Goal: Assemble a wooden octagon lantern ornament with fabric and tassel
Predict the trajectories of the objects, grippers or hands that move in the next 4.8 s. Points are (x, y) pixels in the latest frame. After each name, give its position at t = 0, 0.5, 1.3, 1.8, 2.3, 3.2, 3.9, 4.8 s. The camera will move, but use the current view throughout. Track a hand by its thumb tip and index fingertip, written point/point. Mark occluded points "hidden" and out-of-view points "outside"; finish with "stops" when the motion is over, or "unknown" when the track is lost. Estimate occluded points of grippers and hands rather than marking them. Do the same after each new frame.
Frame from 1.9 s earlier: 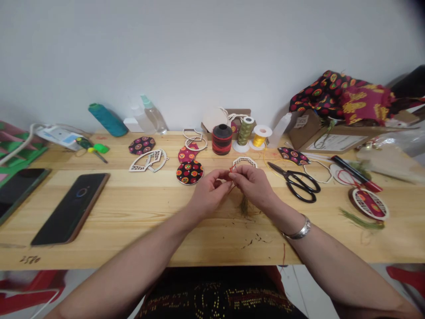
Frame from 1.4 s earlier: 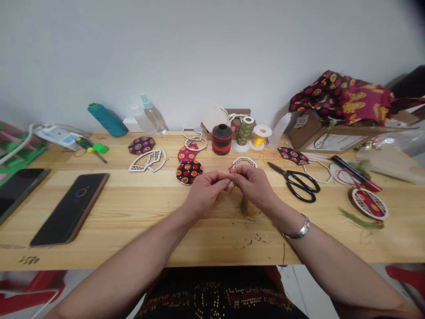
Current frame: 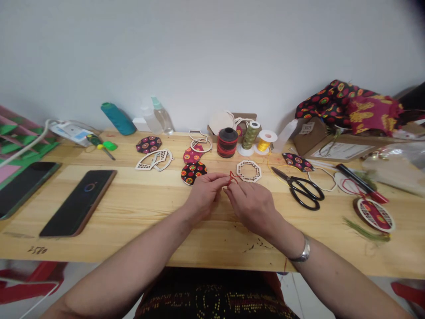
red cord with green tassel: (232, 179) (232, 177) (235, 181) (236, 181) (239, 181) (240, 185) (237, 184) (236, 183)
right hand: (231, 190)/(232, 193) (235, 184)/(232, 187) (232, 179)/(232, 178) (235, 178)/(236, 180) (240, 173)/(239, 177) (238, 173)/(241, 179) (234, 178)/(235, 181) (234, 176)/(234, 180)

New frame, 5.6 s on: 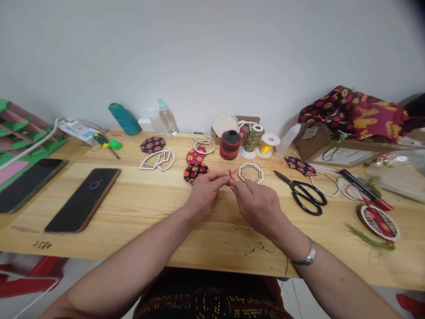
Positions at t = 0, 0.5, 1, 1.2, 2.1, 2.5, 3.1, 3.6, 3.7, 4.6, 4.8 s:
red cord with green tassel: (232, 180) (233, 181) (237, 185) (238, 186) (238, 184) (238, 184) (240, 184) stops
left hand: (232, 177)/(232, 178) (234, 179)/(232, 181) (237, 181)/(238, 181) (237, 183)/(238, 183) (238, 183)/(237, 183) (238, 180)/(238, 185) (243, 189)/(242, 193) (241, 191)/(243, 194) (237, 186)/(236, 187) (240, 185)/(240, 186) (240, 184)/(240, 185)
right hand: (235, 189)/(236, 191) (228, 199)/(231, 202) (234, 178)/(235, 179) (234, 179)/(238, 181) (236, 179)/(237, 181) (239, 177)/(240, 182) (240, 175)/(240, 181) (239, 174)/(242, 180) (239, 175)/(242, 181) (236, 179)/(237, 183) (236, 179)/(237, 183)

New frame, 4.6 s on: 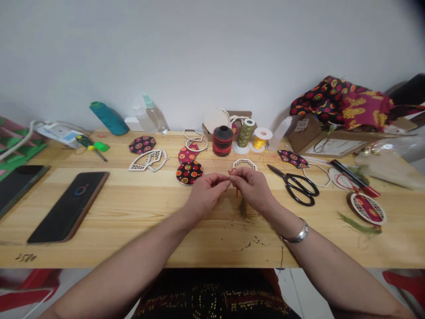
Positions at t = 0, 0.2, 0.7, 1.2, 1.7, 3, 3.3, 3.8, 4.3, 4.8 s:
left hand: (233, 182)/(234, 182) (233, 180)/(234, 182) (232, 181)/(233, 182) (231, 178)/(231, 178) (226, 175)/(226, 175) (231, 181)/(231, 180) stops

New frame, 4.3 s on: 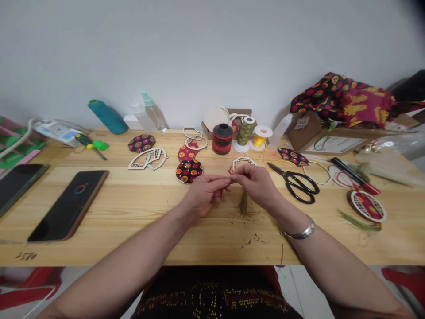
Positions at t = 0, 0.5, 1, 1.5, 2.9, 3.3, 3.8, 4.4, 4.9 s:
left hand: (233, 180)/(234, 181) (234, 179)/(232, 182) (236, 186)/(238, 188) (226, 175)/(225, 174) (232, 180)/(235, 179) (232, 178)/(233, 178) (230, 177)/(232, 176) stops
right hand: (230, 176)/(232, 178) (236, 169)/(236, 175) (232, 168)/(235, 176) (232, 169)/(237, 175) (228, 175)/(232, 179) (231, 171)/(232, 182) (233, 170)/(235, 182) (230, 176)/(237, 185) (230, 177)/(235, 185)

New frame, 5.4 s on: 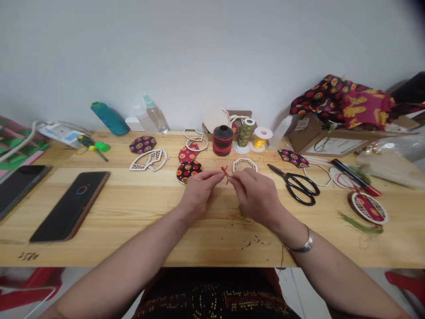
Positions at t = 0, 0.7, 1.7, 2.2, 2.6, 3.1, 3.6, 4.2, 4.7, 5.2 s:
red cord with green tassel: (227, 176) (227, 179) (231, 180) (234, 179) (233, 178) (235, 178) (236, 180) (234, 182) stops
left hand: (227, 173)/(225, 173) (226, 175)/(223, 178) (232, 178)/(232, 181) (234, 178)/(234, 180) (230, 174)/(230, 175) (234, 187)/(237, 188) (233, 189)/(237, 190) (233, 184)/(236, 177) (232, 183)/(233, 183) (233, 182)/(234, 183)
right hand: (232, 179)/(232, 182) (221, 200)/(221, 202) (229, 175)/(231, 177) (234, 174)/(234, 177) (236, 172)/(235, 174) (236, 171)/(236, 174) (234, 172)/(236, 176) (232, 177)/(232, 179) (230, 177)/(231, 180) (230, 176)/(230, 177)

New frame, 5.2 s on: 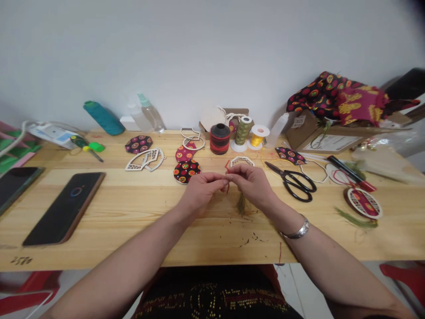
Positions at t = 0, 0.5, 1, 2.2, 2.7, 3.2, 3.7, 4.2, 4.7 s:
left hand: (230, 181)/(232, 181) (225, 173)/(225, 175) (224, 174)/(222, 177) (231, 181)/(230, 181) stops
right hand: (227, 174)/(227, 176) (230, 176)/(232, 185) (223, 193)/(224, 199) (226, 177)/(225, 176) (227, 172)/(229, 177) (226, 175)/(225, 184) (230, 178)/(229, 182) (233, 178)/(229, 183) (227, 173)/(226, 183)

